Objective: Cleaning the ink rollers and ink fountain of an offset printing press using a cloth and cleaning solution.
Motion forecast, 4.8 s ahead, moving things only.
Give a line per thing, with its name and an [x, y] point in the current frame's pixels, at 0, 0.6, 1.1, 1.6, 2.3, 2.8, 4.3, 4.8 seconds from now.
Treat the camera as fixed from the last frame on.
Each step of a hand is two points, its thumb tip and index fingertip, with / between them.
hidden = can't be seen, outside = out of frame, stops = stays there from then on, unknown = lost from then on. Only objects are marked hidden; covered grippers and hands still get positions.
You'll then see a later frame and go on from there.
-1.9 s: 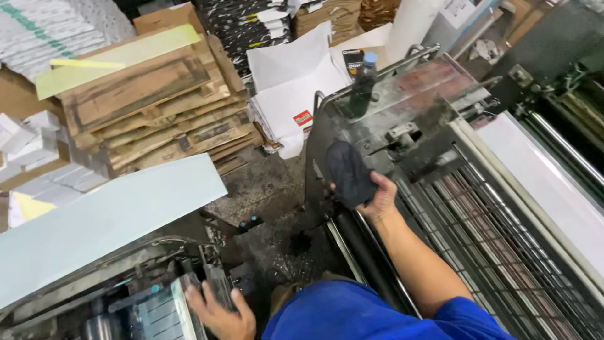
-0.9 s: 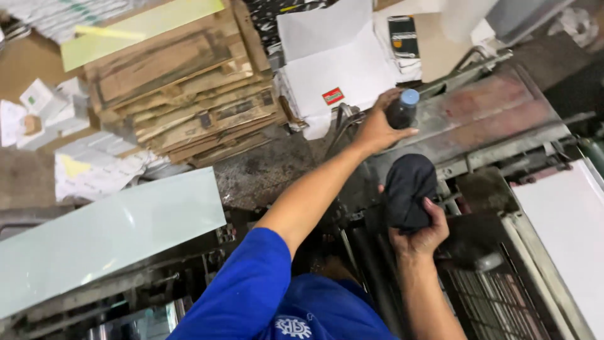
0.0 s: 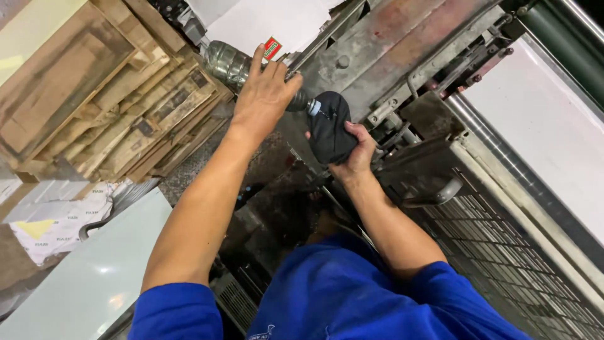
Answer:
black cleaning cloth: [330, 128] [340, 124] [350, 139] [340, 146] [232, 187] [209, 292] outside outside
dark plastic bottle with blue cap: [257, 78] [290, 83] [326, 52] [327, 47] [329, 76] stops
left hand: [278, 89]/[294, 79] [293, 104]/[311, 70] [351, 68]/[316, 39] [345, 75]/[310, 32] [216, 290]/[188, 285] outside outside outside
right hand: [350, 125]/[328, 105] [359, 130]/[341, 103] [366, 143]/[356, 117] [354, 149]/[340, 129] [248, 185]/[220, 164] [209, 285]/[187, 281] outside outside

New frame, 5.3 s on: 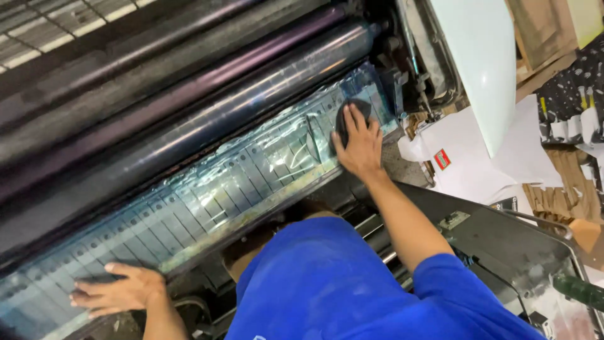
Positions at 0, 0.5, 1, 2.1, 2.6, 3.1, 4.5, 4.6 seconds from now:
black cleaning cloth: [351, 119] [350, 101] [367, 122] [342, 98] [326, 117] [330, 113] [276, 177] [279, 160]
right hand: [334, 137]/[346, 106] [332, 116]/[347, 86] [342, 134]/[368, 108] [328, 119]/[328, 94] [322, 131]/[314, 110] [325, 137]/[324, 111] [279, 187]/[267, 165] [282, 174]/[267, 153]

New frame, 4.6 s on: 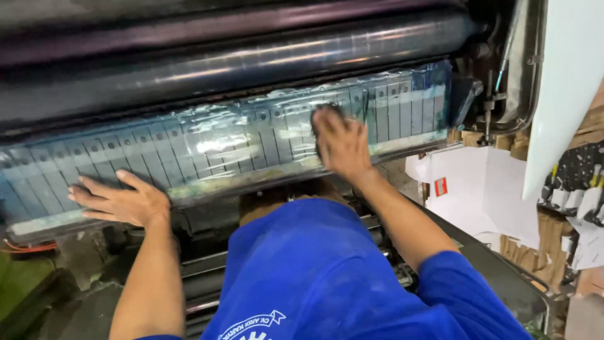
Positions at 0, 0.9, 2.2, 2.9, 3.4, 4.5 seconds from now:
black cleaning cloth: [327, 124] [304, 134] [306, 143] [307, 124] [179, 166] [59, 200]
left hand: [120, 170]/[81, 178] [112, 168]/[73, 176] [114, 171]/[79, 178] [115, 168]/[73, 177] [95, 217]/[86, 240] [94, 225]/[100, 221]
right hand: [323, 138]/[318, 112] [313, 153]/[303, 126] [312, 157]/[287, 139] [303, 153]/[284, 137] [202, 191]/[168, 183] [91, 203]/[61, 213]

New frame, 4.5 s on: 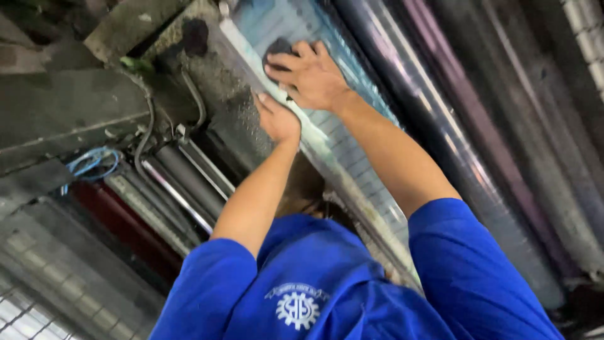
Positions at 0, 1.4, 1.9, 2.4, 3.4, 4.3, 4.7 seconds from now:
black cleaning cloth: [280, 57] [260, 4] [235, 30] [254, 20] [313, 29] [378, 106] [388, 123]
left hand: [260, 88]/[253, 83] [264, 87]/[250, 81] [263, 87]/[250, 85] [266, 92]/[254, 84] [265, 85]/[248, 85] [271, 79]/[252, 90] [272, 77]/[253, 88]
right hand: [286, 83]/[268, 63] [262, 23]/outside [241, 65]/[221, 44] [261, 50]/[249, 19] [295, 50]/[304, 8] [354, 125]/[372, 95] [364, 134]/[385, 107]

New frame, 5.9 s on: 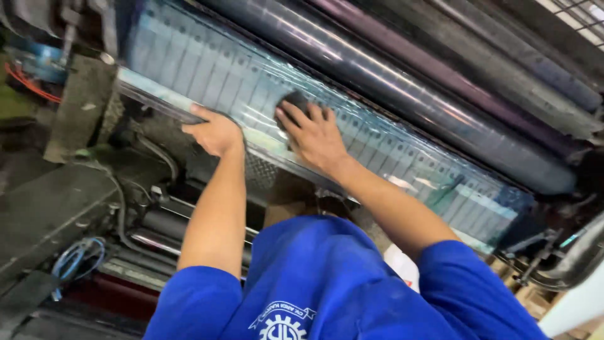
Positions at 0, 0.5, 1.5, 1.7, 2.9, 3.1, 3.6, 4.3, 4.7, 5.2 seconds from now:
black cleaning cloth: [293, 109] [296, 112] [245, 93] [245, 86] [354, 108] [355, 131] [361, 123] [412, 159] [431, 165] [441, 166]
left hand: [191, 103]/[183, 121] [196, 102]/[188, 122] [188, 106]/[188, 119] [191, 105]/[187, 117] [185, 105]/[179, 122] [186, 106]/[180, 122] [180, 108]/[179, 126] [173, 101]/[167, 121] [163, 93]/[162, 113] [165, 96]/[163, 118]
right hand: [294, 140]/[282, 110] [292, 142]/[277, 117] [252, 123]/[233, 99] [251, 117]/[230, 92] [343, 135]/[342, 107] [341, 153]/[335, 128] [347, 150]/[351, 119] [385, 173]/[401, 150] [404, 174]/[427, 152] [414, 174]/[441, 158]

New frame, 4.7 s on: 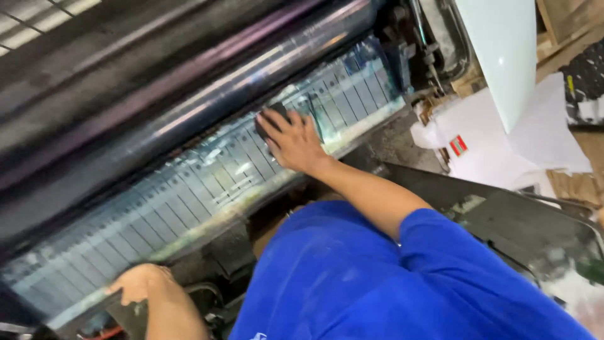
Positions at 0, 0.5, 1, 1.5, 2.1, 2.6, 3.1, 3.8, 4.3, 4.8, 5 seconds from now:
black cleaning cloth: [272, 120] [277, 113] [343, 4] outside [258, 41] [14, 208] outside outside outside outside outside
left hand: [99, 291]/[123, 295] [98, 294]/[124, 299] [100, 291]/[124, 295] [99, 296]/[122, 299] [94, 276]/[80, 300] [112, 282]/[93, 300] [100, 273]/[86, 288] [105, 270]/[87, 286] [108, 268]/[89, 285] stops
right hand: [268, 147]/[255, 120] [272, 139]/[268, 109] [324, 22]/outside [333, 3]/outside [249, 66]/[243, 42] [36, 235]/outside outside outside outside outside outside

